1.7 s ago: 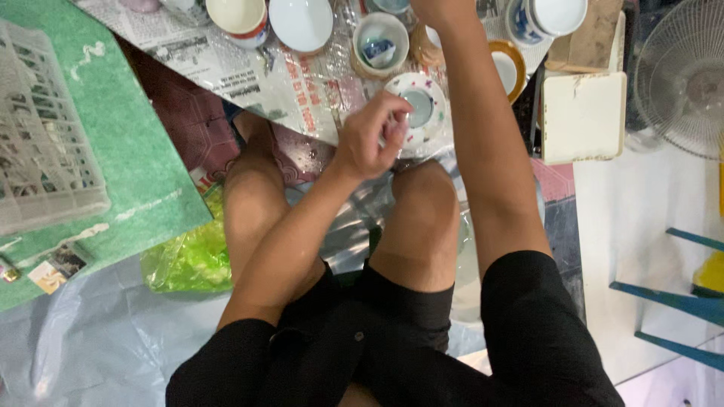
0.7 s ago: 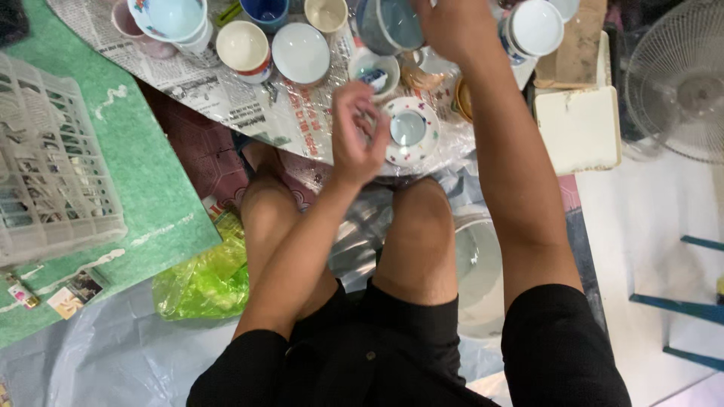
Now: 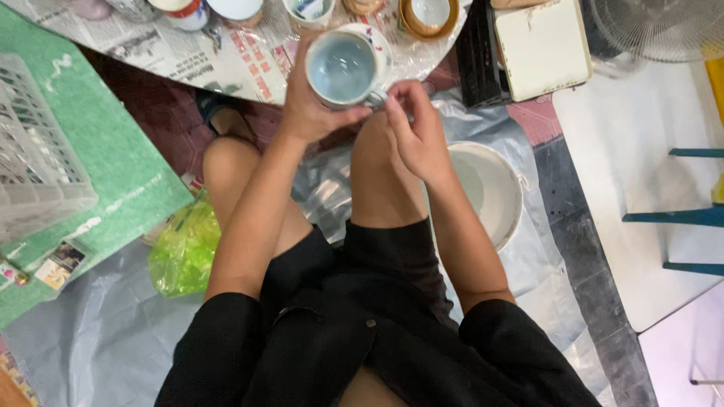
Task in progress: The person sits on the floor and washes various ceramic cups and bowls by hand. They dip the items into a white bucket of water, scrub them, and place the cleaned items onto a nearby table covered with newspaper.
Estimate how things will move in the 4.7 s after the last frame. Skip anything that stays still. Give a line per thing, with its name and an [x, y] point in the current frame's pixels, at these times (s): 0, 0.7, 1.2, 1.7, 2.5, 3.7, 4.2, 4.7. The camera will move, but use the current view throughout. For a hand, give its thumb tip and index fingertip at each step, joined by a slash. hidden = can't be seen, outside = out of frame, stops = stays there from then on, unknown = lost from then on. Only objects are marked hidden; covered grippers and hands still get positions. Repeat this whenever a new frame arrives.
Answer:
blue ceramic mug: [342, 69] [508, 242] [457, 202] [444, 196] [491, 202] [502, 202] [494, 195] [463, 182]
left hand: [374, 115]/[341, 42] [493, 219]/[505, 161] [455, 169]/[456, 145] [444, 188]/[458, 171] [444, 208]/[472, 176] [458, 185]/[489, 187] [449, 202]/[474, 169] [432, 193]/[455, 163]
right hand: [392, 101]/[392, 94] [491, 211]/[472, 215] [443, 197]/[452, 200] [439, 196]/[440, 206] [490, 197]/[476, 188] [464, 183]/[456, 182] [482, 187]/[467, 193] [446, 184]/[456, 185]

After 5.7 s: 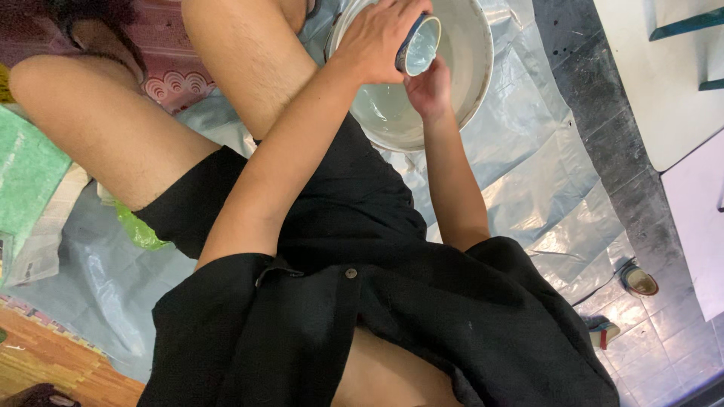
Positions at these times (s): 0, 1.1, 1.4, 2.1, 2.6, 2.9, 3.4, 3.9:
blue ceramic mug: [420, 45] [419, 45] [409, 43] [393, 58] [405, 53] [404, 56] [411, 53] [434, 41]
left hand: [408, 70]/[425, 16] [409, 67]/[423, 14] [397, 70]/[412, 5] [385, 46]/[402, 13] [393, 66]/[399, 56] [389, 78]/[396, 70] [392, 65]/[401, 63] [379, 67]/[391, 62]
right hand: [432, 49]/[416, 41] [455, 42]/[418, 29] [415, 43]/[409, 29] [395, 59]/[397, 47] [402, 68]/[402, 37] [398, 73]/[403, 41] [414, 69]/[423, 36] [434, 65]/[454, 24]

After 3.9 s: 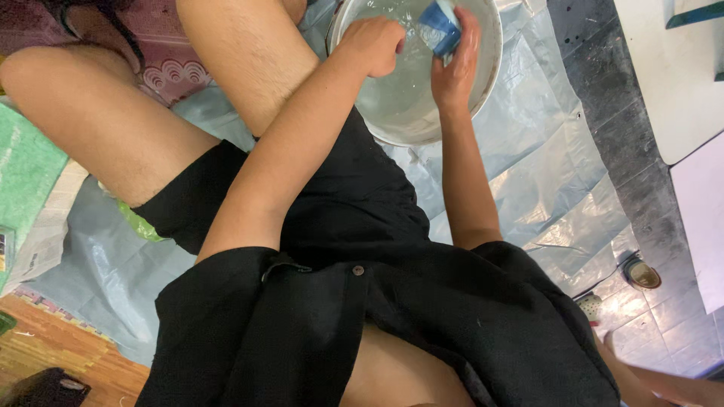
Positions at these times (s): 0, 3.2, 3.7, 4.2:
blue ceramic mug: [439, 28] [432, 47] [429, 32] [431, 24]
left hand: [382, 56]/[395, 51] [411, 39]/[450, 19] [408, 64]/[416, 8] [401, 60]/[408, 6]
right hand: [439, 53]/[460, 10] [440, 33]/[421, 17] [462, 26]/[438, 18] [420, 34]/[440, 7]

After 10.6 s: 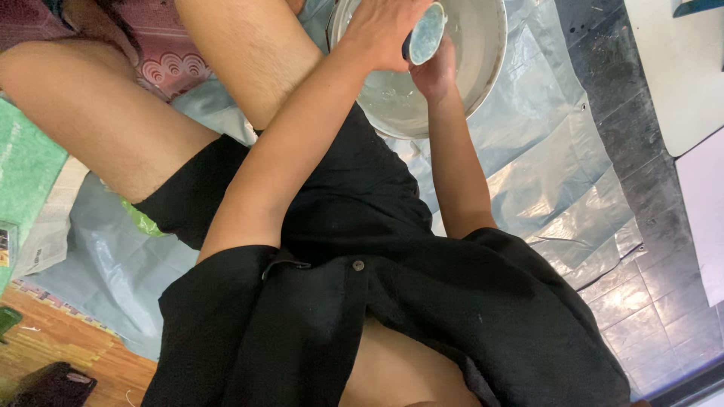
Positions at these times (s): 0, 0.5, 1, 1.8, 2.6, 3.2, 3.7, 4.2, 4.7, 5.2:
blue ceramic mug: [424, 34] hidden hidden [413, 36] [411, 31] [422, 0] outside outside outside outside
right hand: [440, 27]/[418, 21] [449, 24]/[430, 31] [434, 43]/[409, 35] [435, 39]/[428, 29] [415, 80]/[421, 38] [423, 29]/[444, 8] outside outside outside outside

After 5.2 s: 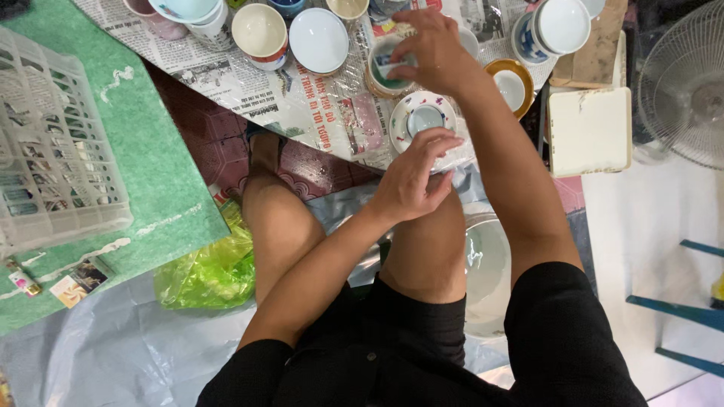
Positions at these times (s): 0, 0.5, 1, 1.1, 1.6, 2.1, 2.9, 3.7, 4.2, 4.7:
small blue-and-white rectangular ceramic piece: [391, 62] [499, 210] hidden hidden hidden hidden hidden hidden hidden hidden
left hand: [449, 175]/[455, 140] [455, 194]/[463, 169] [568, 280]/[610, 273] [536, 271]/[577, 266] [481, 259]/[489, 253] [482, 257]/[487, 251] [488, 239]/[497, 231] [498, 234]/[500, 217] stops
right hand: [392, 78]/[397, 65] [482, 227]/[515, 203] [451, 238]/[461, 223] [452, 236]/[467, 221] [431, 248]/[437, 235] [430, 240]/[438, 232] [452, 228]/[445, 227] [441, 227]/[447, 223] [439, 233]/[448, 224] [481, 227]/[464, 226]

